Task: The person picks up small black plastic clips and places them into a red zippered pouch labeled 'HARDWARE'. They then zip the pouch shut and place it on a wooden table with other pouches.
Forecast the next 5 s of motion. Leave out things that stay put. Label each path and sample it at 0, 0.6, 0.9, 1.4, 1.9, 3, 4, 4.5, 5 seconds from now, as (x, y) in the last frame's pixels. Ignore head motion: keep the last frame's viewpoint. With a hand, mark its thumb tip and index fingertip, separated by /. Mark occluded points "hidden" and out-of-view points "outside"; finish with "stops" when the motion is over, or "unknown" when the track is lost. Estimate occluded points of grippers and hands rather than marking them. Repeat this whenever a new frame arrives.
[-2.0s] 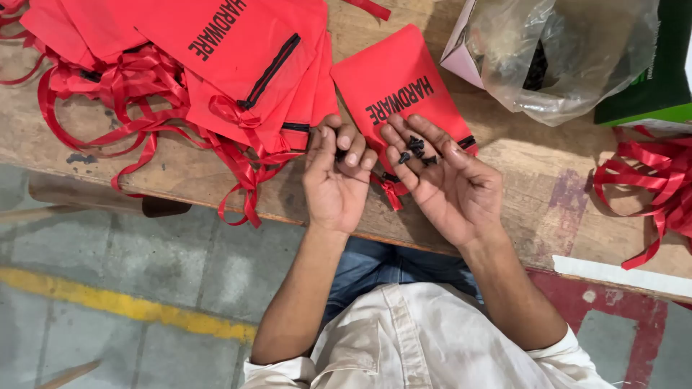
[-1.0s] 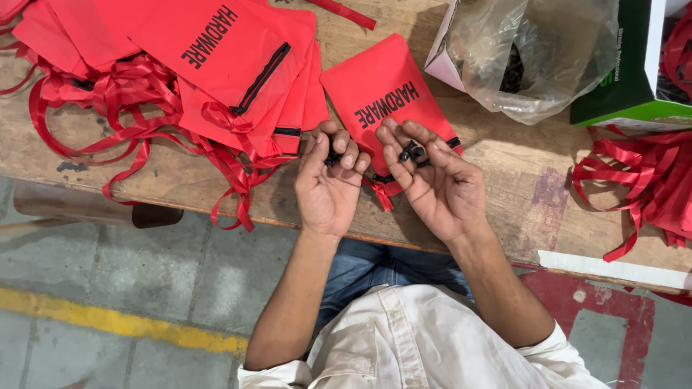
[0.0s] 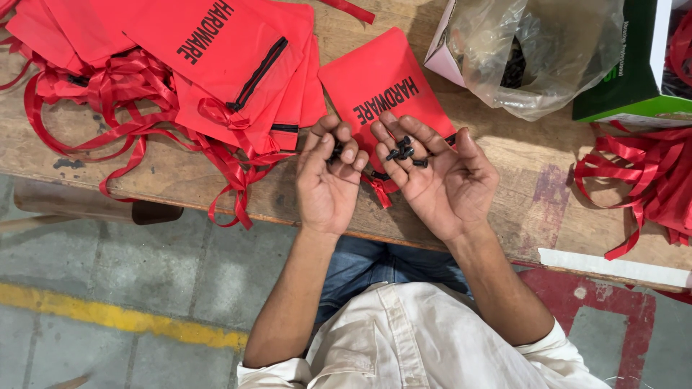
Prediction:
bunch of small black clips: (404, 151) (407, 150) (407, 151) (409, 153) (412, 154) hidden (425, 168) (425, 163) (430, 161)
bunch of small black clips: (335, 150) (333, 145) (331, 146) (332, 140) (358, 135) hidden hidden hidden hidden
left hand: (326, 138)/(333, 121) (322, 139)/(330, 117) (324, 147)/(332, 108) (311, 135)/(333, 120) (337, 127)/(371, 130) (568, 42)/(575, 27) (359, 134)/(363, 124) (366, 138)/(369, 129) (392, 179)/(393, 162)
right hand: (469, 127)/(405, 119) (472, 126)/(407, 119) (471, 127)/(408, 120) (471, 129)/(408, 121) (472, 131)/(411, 123) (472, 145)/(422, 122) (440, 154)/(411, 115) (469, 134)/(414, 117) (508, 126)/(424, 105)

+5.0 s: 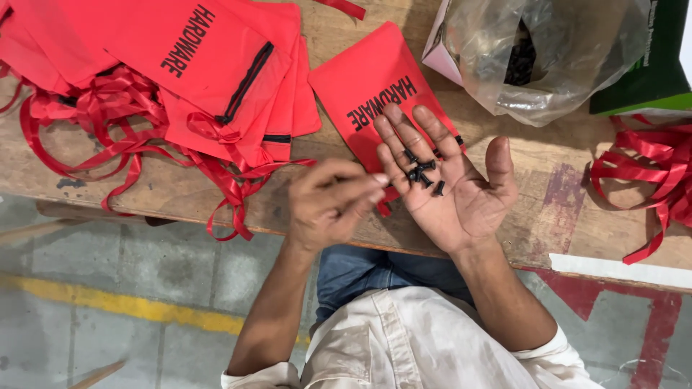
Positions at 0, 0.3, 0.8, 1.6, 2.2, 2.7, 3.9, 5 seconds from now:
red HARDWARE zip pouch: (381, 102) (381, 102) (381, 102) (381, 102) (381, 102) (381, 102) (388, 88) (393, 77)
bunch of small black clips: (422, 173) (418, 176) (411, 175) (406, 176) (404, 178) (415, 174) (504, 191) (472, 180)
left hand: (381, 192)/(380, 177) (402, 200)/(407, 173) (399, 212)/(402, 191) (404, 218)/(410, 184) (414, 247)/(432, 212) (363, 167)/(365, 156) (420, 154)/(413, 143) (409, 122)/(404, 113)
right hand: (509, 137)/(415, 107) (499, 140)/(406, 109) (496, 139)/(403, 111) (492, 144)/(398, 116) (484, 144)/(393, 116) (501, 139)/(403, 112) (623, 174)/(503, 122) (546, 136)/(461, 125)

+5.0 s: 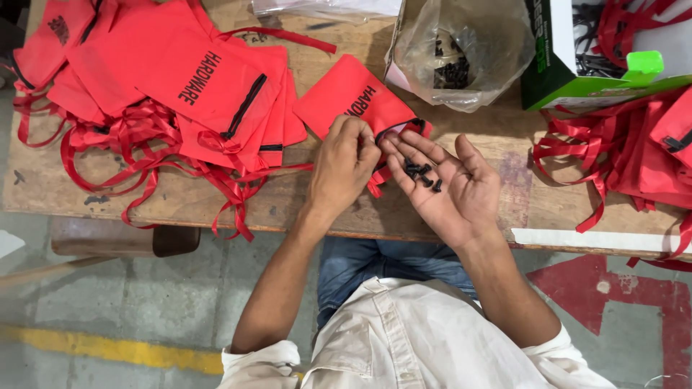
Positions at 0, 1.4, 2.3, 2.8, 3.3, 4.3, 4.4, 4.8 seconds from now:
red HARDWARE zip pouch: (356, 111) (364, 127) (372, 128) (358, 141) (360, 141) (364, 148) (363, 151) (328, 161)
left hand: (369, 139)/(365, 133) (384, 166)/(382, 161) (350, 144)/(349, 138) (322, 141)/(321, 136) (326, 138)/(326, 134) (334, 150)/(331, 142) (333, 150)/(329, 142) (305, 161)/(303, 154)
right hand: (463, 133)/(405, 135) (469, 133)/(406, 139) (430, 89)/(362, 112) (492, 153)/(477, 137) outside unknown

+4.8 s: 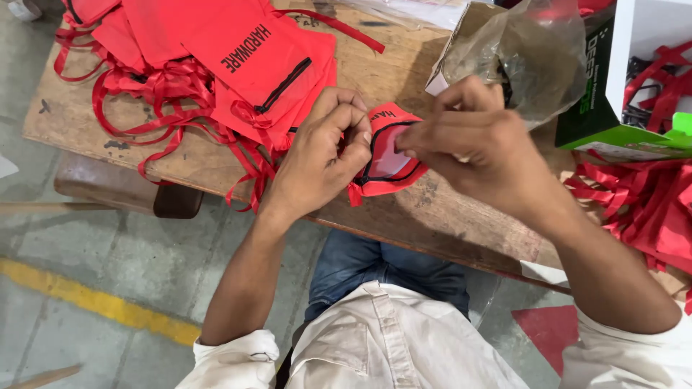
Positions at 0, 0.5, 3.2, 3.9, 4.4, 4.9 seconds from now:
red HARDWARE zip pouch: (243, 49) (243, 49) (243, 49) (259, 49) (388, 136) (396, 141)
clear plastic bag of clips: (517, 63) (517, 63) (517, 63) (517, 63) (517, 63) (531, 55)
left hand: (363, 143)/(364, 136) (407, 193)/(409, 181) (407, 220)/(417, 215) (403, 227)/(410, 219) (403, 236)/(410, 235) (400, 175)/(408, 173)
right hand: (416, 158)/(405, 143) (445, 187)/(439, 171) unknown

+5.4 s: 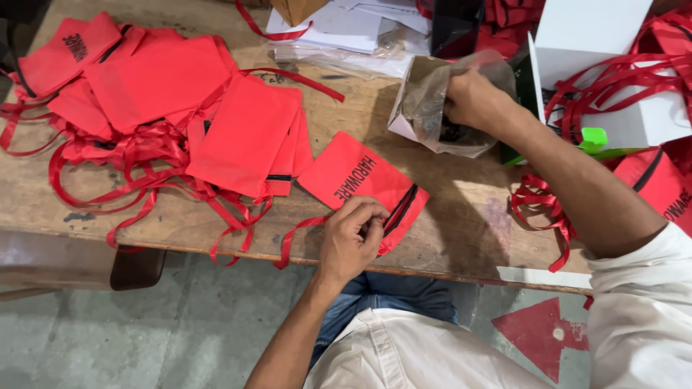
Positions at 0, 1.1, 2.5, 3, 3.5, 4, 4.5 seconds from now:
clear plastic bag of clips: (456, 105) (473, 96) (445, 99) (442, 108) (438, 116) (434, 125) (434, 125)
left hand: (376, 218)/(383, 213) (380, 219)/(388, 216) (374, 230)/(382, 224) (384, 213)/(386, 206) (406, 182)/(417, 176) (343, 194)/(371, 174) (371, 211)/(375, 171)
right hand: (446, 109)/(437, 96) (452, 91)/(437, 90) (461, 102)/(455, 90) unknown

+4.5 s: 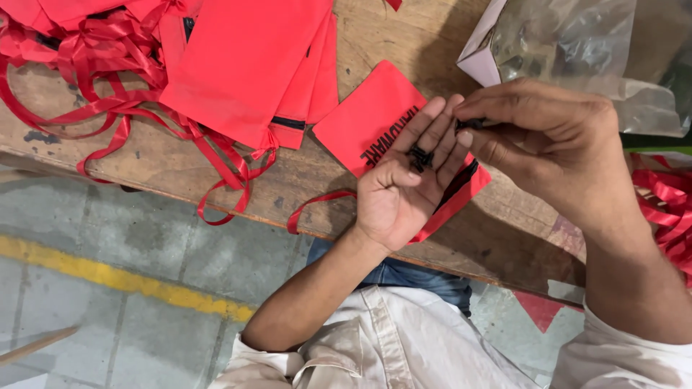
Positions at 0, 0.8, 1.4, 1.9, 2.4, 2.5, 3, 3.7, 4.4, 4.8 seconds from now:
bunch of small black clips: (421, 158) (421, 151) (422, 151) (423, 149) (421, 150) (421, 150) (423, 145) stops
left hand: (416, 169)/(439, 102) (368, 119)/(435, 99) (369, 119)/(437, 102) (370, 117)/(437, 100) (370, 119)/(440, 94) (370, 117)/(440, 89) (366, 116)/(438, 90) (367, 113)/(439, 100) (364, 112)/(441, 88) (363, 111)/(440, 87)
right hand: (471, 140)/(464, 111) (461, 140)/(447, 113) (452, 137)/(434, 115) (456, 133)/(442, 111) (671, 30)/(662, 21) (684, 27)/(662, 27) (460, 158)/(448, 126) (459, 143)/(443, 124) (470, 149)/(449, 125) (473, 151)/(449, 129)

